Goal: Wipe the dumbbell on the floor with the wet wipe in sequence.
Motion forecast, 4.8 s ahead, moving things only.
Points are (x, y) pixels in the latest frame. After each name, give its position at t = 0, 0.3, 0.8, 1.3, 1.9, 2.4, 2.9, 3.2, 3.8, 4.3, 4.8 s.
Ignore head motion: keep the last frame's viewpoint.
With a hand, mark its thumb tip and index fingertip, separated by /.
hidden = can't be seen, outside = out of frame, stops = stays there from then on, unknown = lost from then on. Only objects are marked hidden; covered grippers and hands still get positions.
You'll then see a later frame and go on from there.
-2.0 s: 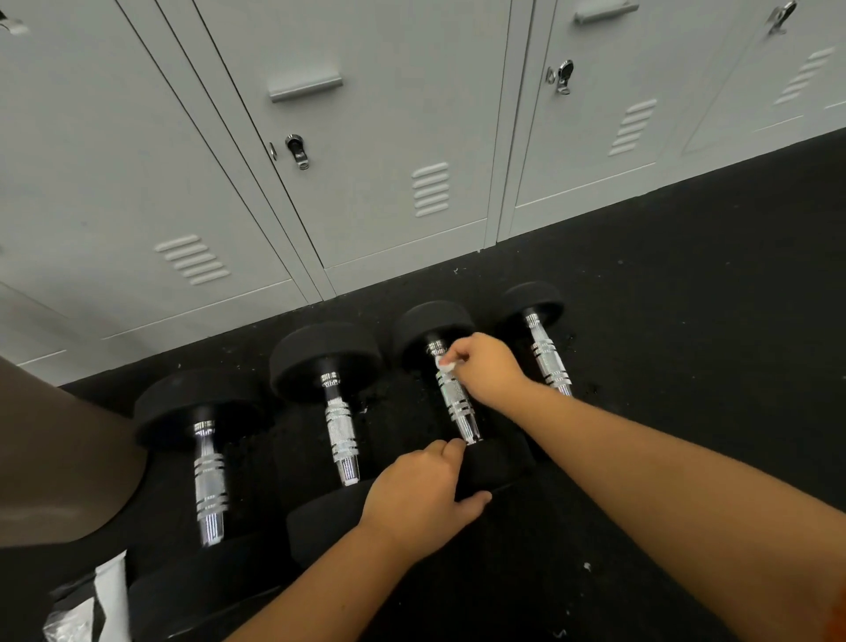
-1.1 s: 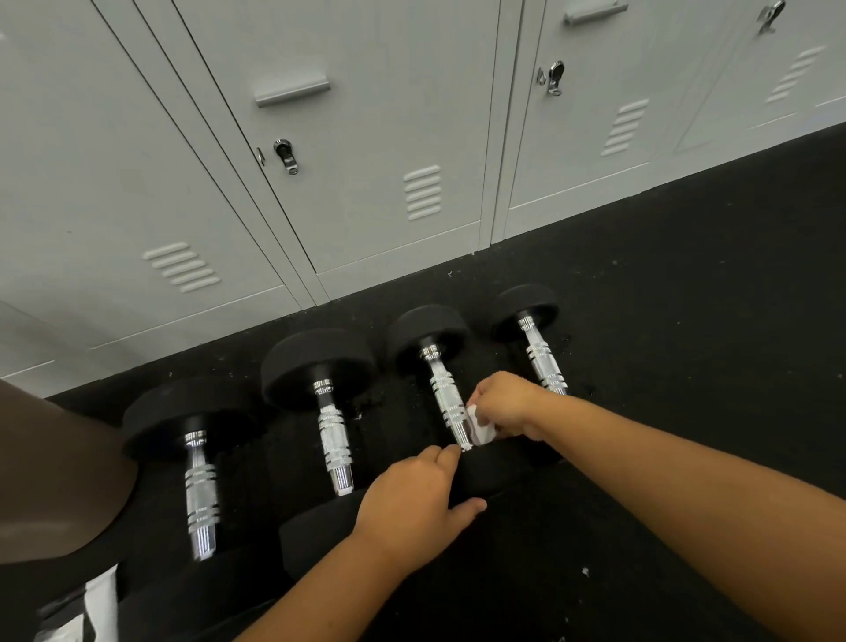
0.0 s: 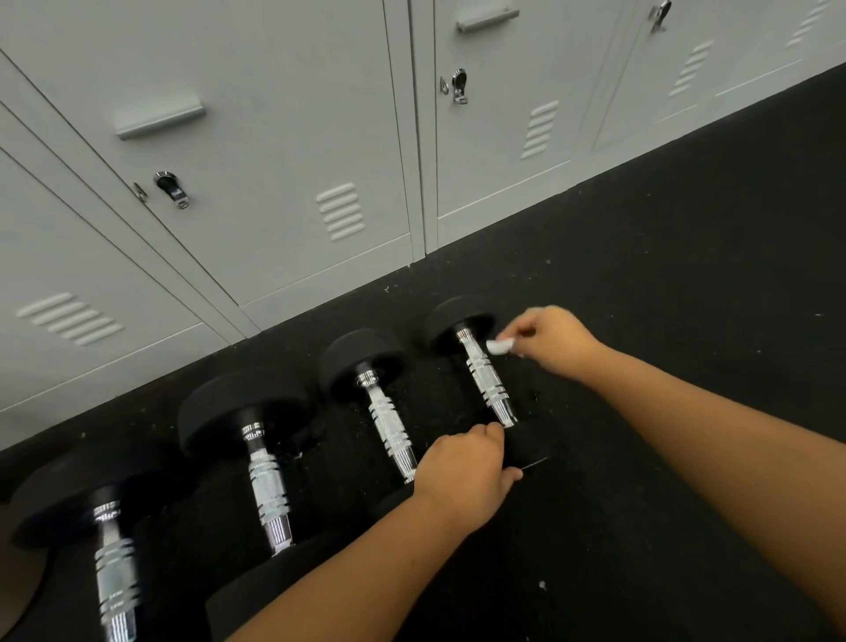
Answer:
white wet wipe: (500, 347) (482, 368) (494, 347) (510, 377) (499, 417) (483, 388) (470, 361) (502, 417) (510, 395) (493, 362) (513, 378)
left hand: (522, 462)/(497, 435) (522, 464)/(500, 434) (522, 463)/(495, 440) (521, 463)/(494, 440) (521, 463)/(494, 434) (520, 463)/(494, 427) (522, 463)/(495, 434) (517, 465)/(490, 441) (519, 464)/(490, 441) (521, 463)/(494, 438) (524, 419)/(498, 375)
right hand: (509, 344)/(498, 342) (490, 370)/(480, 367) (507, 350)/(495, 342) (518, 369)/(506, 367) (503, 409)/(491, 417) (485, 413)/(476, 419) (486, 356)/(473, 359) (513, 417)/(503, 418) (522, 401)/(513, 394) (511, 371)/(487, 363) (528, 376)/(521, 358)

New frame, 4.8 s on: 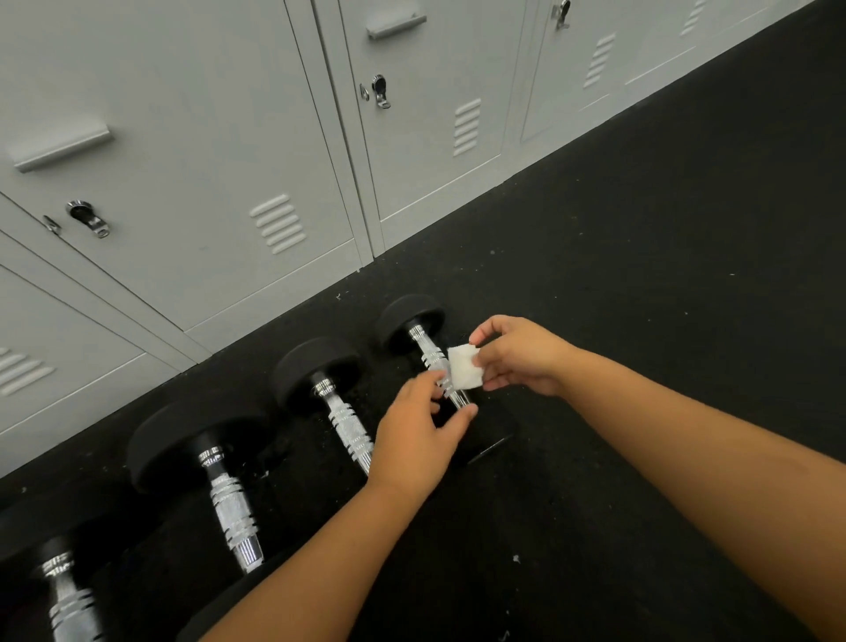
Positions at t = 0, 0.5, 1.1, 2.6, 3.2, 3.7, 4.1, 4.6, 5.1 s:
white wet wipe: (464, 367) (442, 374) (433, 385) (439, 356) (442, 350) (425, 332) (461, 409) (445, 406) (427, 361)
left hand: (476, 404)/(448, 366) (447, 390)/(441, 382) (401, 384)/(411, 381) (434, 380)/(427, 369) (471, 442)/(458, 414) (472, 439)/(461, 405) (473, 439)/(461, 406) (472, 440)/(457, 407) (471, 442)/(458, 414)
right hand: (477, 364)/(469, 347) (449, 391)/(440, 367) (458, 410)/(442, 369) (443, 366)/(440, 362) (452, 365)/(438, 353) (443, 327)/(424, 324) (472, 402)/(455, 414) (439, 399)/(427, 405) (441, 355)/(429, 358)

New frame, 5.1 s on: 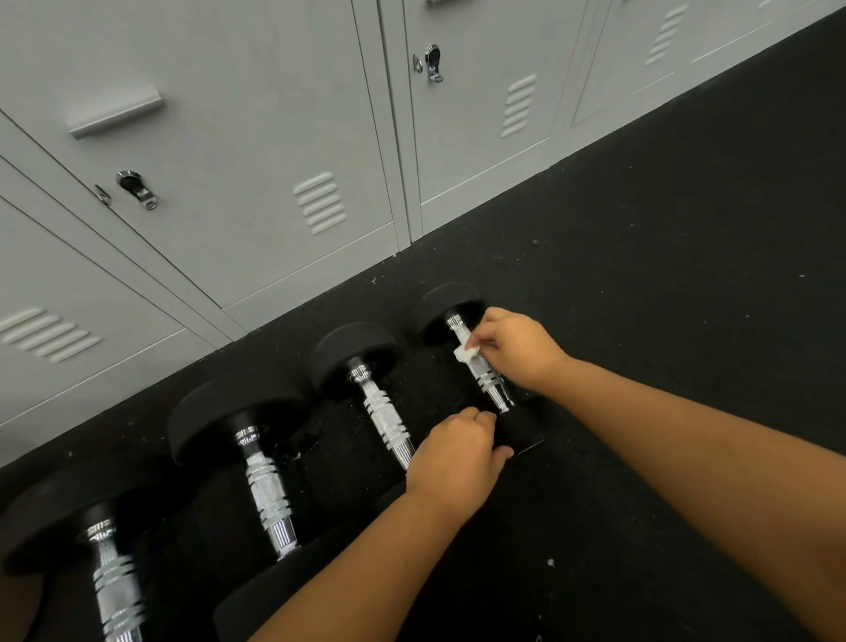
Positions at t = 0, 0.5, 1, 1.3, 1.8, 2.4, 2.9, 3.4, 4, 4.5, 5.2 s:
white wet wipe: (467, 352) (475, 323) (496, 366) (382, 371) (398, 465) (408, 428) (358, 401) (332, 401) (363, 390) (421, 445) (242, 479)
left hand: (513, 440)/(498, 409) (512, 438)/(496, 408) (512, 439)/(495, 417) (469, 500)/(445, 431) (427, 524)/(393, 478) (425, 522)/(389, 495) (423, 525)/(392, 487) (424, 523)/(390, 481) (421, 524)/(387, 484) (421, 525)/(387, 496) outside/(262, 549)
right hand: (482, 346)/(469, 349) (488, 328)/(476, 322) (504, 366)/(494, 363) (398, 367)/(384, 367) (404, 456)/(391, 463) (423, 432)/(412, 428) (374, 402)/(363, 392) (351, 389)/(331, 392) (372, 377)/(356, 380) (430, 433)/(425, 436) (257, 473)/(245, 479)

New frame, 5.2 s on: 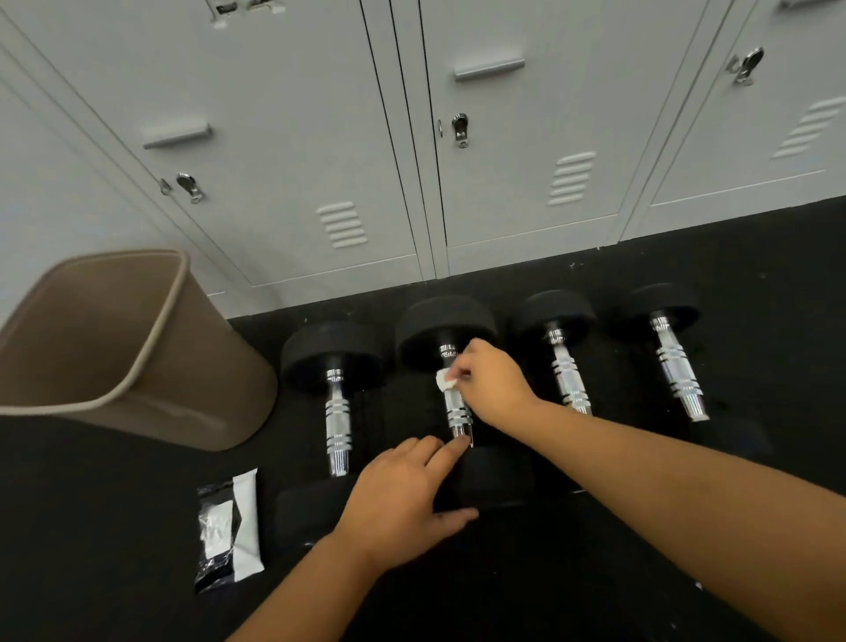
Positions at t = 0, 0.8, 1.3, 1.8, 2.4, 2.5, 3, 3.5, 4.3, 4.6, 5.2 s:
white wet wipe: (446, 380) (458, 382) (465, 384) (478, 366) (487, 378) (468, 363) (467, 425) (389, 379) (337, 440) (327, 401) (328, 393)
left hand: (479, 510)/(469, 432) (474, 506)/(463, 433) (476, 506)/(464, 438) (473, 508)/(463, 442) (475, 508)/(467, 440) (475, 508)/(466, 438) (473, 508)/(464, 435) (386, 529)/(377, 451) (326, 541)/(322, 470) stops
right hand: (459, 380)/(447, 381) (455, 435)/(442, 444) (473, 385)/(462, 385) (489, 358)/(481, 359) (503, 377)/(491, 372) (483, 366)/(467, 360) (480, 432)/(463, 427) (396, 376)/(380, 371) (337, 430)/(331, 429) (341, 404)/(328, 394) (328, 421)/(321, 425)

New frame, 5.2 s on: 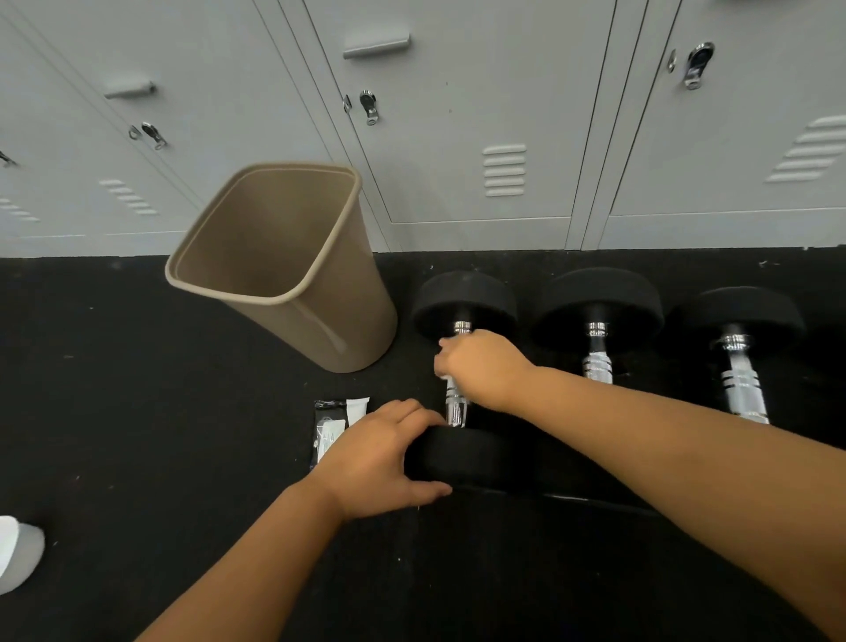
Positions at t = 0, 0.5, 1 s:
white wet wipe: (459, 343) (462, 336) (498, 366)
right hand: (455, 371)/(446, 374) (476, 339)/(459, 331) (505, 352)/(497, 351)

